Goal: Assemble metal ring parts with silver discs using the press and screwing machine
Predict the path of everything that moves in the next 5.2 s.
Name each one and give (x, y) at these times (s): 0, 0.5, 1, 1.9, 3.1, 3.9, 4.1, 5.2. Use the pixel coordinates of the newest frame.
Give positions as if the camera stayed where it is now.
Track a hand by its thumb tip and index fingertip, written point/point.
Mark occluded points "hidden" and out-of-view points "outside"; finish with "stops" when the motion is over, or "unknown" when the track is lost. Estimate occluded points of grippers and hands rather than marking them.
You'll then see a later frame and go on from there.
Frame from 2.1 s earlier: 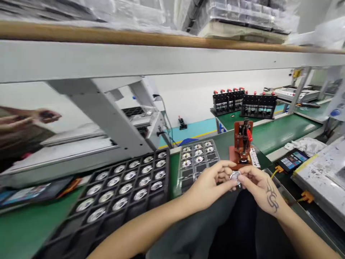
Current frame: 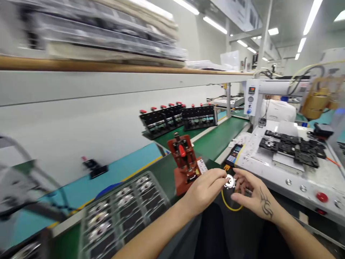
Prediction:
metal ring part: (230, 182) (317, 186) outside (286, 153) (279, 140) stops
metal ring part: (271, 144) (271, 144) (302, 154) (273, 149) (287, 225) (277, 230) (280, 232) (270, 222)
silver disc: hidden hidden hidden hidden (294, 225) (290, 231) (341, 211) hidden
clear plastic backing film: hidden hidden hidden hidden (315, 240) (309, 243) outside (307, 240)
left hand: (179, 187)/(185, 186) (221, 158)/(226, 142) (223, 150)/(222, 145) (205, 154)/(205, 144) (219, 214)/(226, 206) (215, 219)/(221, 212) (215, 219)/(221, 212) (211, 214)/(217, 207)
right hand: (187, 198)/(187, 175) (239, 178)/(239, 169) (264, 172)/(265, 164) (220, 146)/(222, 146) (233, 204)/(226, 199) (234, 212)/(228, 210) (264, 198)/(261, 191) (220, 205)/(217, 198)

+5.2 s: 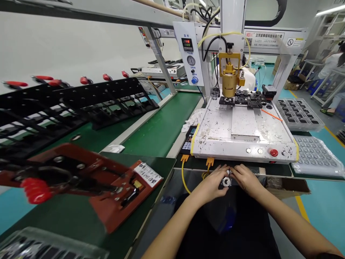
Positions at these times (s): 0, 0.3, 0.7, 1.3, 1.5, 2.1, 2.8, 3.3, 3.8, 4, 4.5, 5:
metal ring part: (226, 182) (225, 187) (227, 189) (225, 181) (222, 183) (224, 189) (237, 229) (225, 204) (223, 191) (219, 189) (216, 186) (217, 187)
silver disc: hidden hidden hidden (228, 174) (227, 172) hidden hidden (271, 197) (238, 183) (232, 181) (228, 184) (219, 188)
silver disc: (229, 173) (232, 176) (287, 135) hidden hidden hidden hidden hidden hidden hidden (255, 135) (255, 135)
clear plastic backing film: (245, 176) (247, 180) (250, 189) (243, 178) (241, 177) (246, 180) hidden hidden hidden hidden hidden hidden
left hand: (180, 191)/(184, 182) (179, 193)/(183, 185) (180, 193)/(183, 185) (179, 191)/(182, 181) (177, 193)/(180, 183) (175, 195)/(178, 187) (185, 226)/(189, 214) (184, 205)/(179, 193) (180, 200)/(177, 188) (172, 196)/(175, 189) (173, 200)/(177, 189) (176, 204)/(180, 190)
right hand: (187, 179)/(183, 174) (192, 183)/(187, 182) (227, 135)/(226, 138) (186, 173)/(183, 174) (184, 175)/(181, 174) (210, 191)/(208, 191) unknown

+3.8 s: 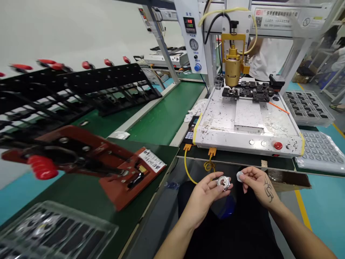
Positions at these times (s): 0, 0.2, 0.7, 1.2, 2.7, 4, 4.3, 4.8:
metal ring part: (224, 183) (221, 180) (219, 177) (221, 177) (215, 168) (181, 135) (171, 135) (159, 131)
metal ring part: hidden hidden hidden hidden hidden (136, 148) (136, 148) (142, 140)
silver disc: (240, 176) (234, 174) (230, 176) (220, 179) (213, 169) (177, 137) (167, 137) (157, 132)
red-handled press lever: (43, 167) (43, 167) (43, 167) (43, 167) (43, 167) (83, 60) (89, 74) (89, 74)
left hand: (180, 189)/(178, 178) (173, 184)/(176, 179) (173, 188)/(178, 179) (176, 192)/(181, 180) (173, 189)/(174, 184) unknown
right hand: (194, 178)/(195, 179) (192, 177)/(192, 179) (192, 181)/(196, 189) (183, 187)/(187, 192) (174, 185)/(174, 183) (135, 175)/(133, 164) (122, 177)/(121, 167) (110, 174)/(106, 167)

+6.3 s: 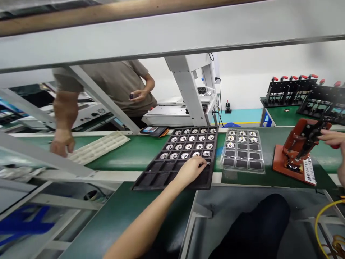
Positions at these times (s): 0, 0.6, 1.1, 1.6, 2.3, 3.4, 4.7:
left hand: (161, 168)/(161, 170) (160, 155)/(161, 154) (176, 147)/(175, 147) (211, 152)/(212, 152) outside unknown

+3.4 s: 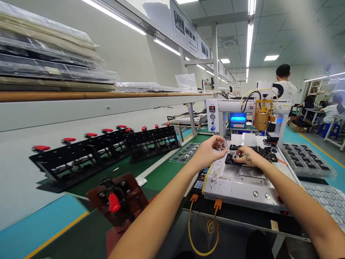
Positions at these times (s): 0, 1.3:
metal ring part: (222, 145) (218, 188)
metal ring part: (236, 156) (224, 155)
left hand: (182, 155)/(180, 147) (177, 207)/(178, 192)
right hand: (190, 163)/(192, 159) (188, 202)/(186, 200)

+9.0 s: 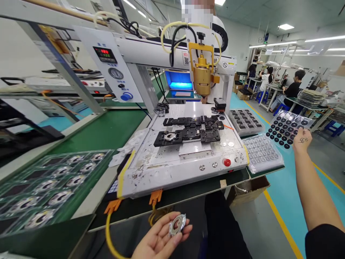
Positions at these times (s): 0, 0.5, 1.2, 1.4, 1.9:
plastic sheet of silver discs: (288, 129) (308, 120) (207, 197) (207, 189) (200, 176)
right hand: (255, 131)/(252, 136) (275, 124)/(268, 128) (177, 242)/(163, 241) (170, 226)/(154, 225) (150, 207)/(143, 198)

